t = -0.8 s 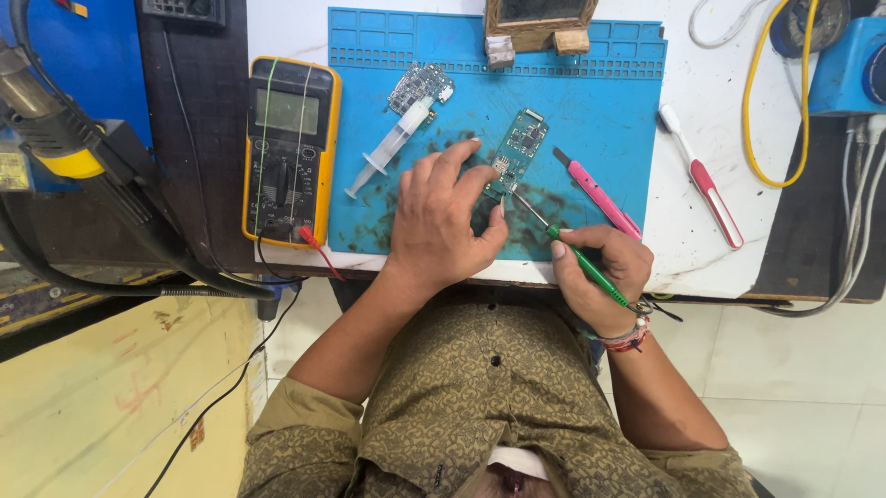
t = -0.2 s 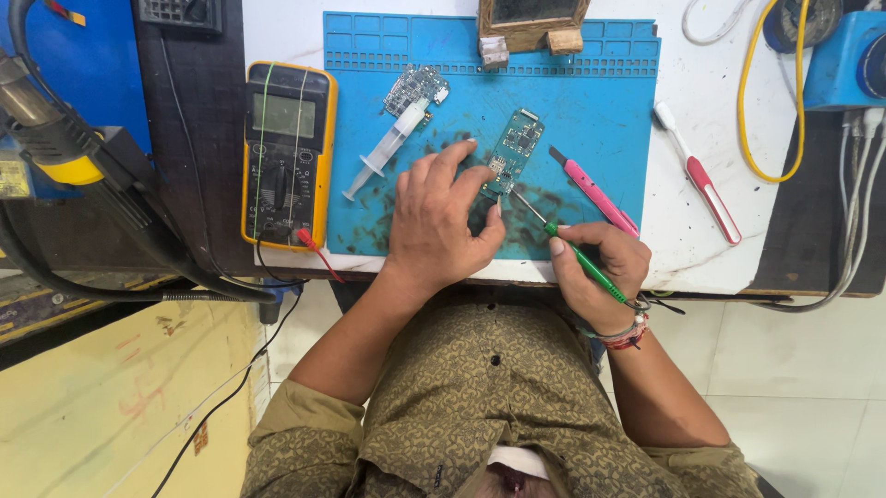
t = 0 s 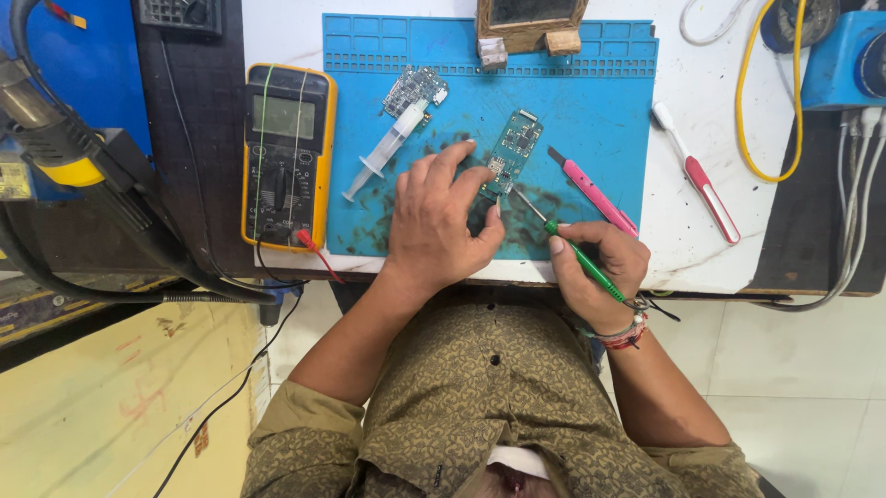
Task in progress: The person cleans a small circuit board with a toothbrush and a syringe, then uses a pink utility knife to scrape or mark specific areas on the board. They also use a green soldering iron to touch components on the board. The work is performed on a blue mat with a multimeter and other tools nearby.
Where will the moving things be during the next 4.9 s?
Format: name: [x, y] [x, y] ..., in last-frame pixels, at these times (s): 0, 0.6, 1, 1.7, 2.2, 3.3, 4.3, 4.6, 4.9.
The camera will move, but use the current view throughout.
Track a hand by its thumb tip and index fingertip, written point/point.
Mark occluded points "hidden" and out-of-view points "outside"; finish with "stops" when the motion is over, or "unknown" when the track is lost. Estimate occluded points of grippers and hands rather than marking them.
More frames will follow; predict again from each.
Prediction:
green soldering iron: [569, 245] [545, 254] [456, 202] [343, 197] [342, 181] [420, 167] [427, 168] stops
left hand: [493, 213]/[487, 175] [560, 287]/[569, 289] [469, 216]/[498, 230] [370, 216]/[400, 213] [366, 197]/[397, 200] [443, 185]/[460, 192] [453, 189]/[466, 193] stops
right hand: [559, 237]/[564, 232] [549, 273]/[559, 242] [718, 276]/[700, 282] [835, 380]/[847, 383] [816, 390]/[823, 388] [885, 171]/outside [872, 74]/[868, 72] [878, 56]/[872, 55] [884, 51]/[878, 49]

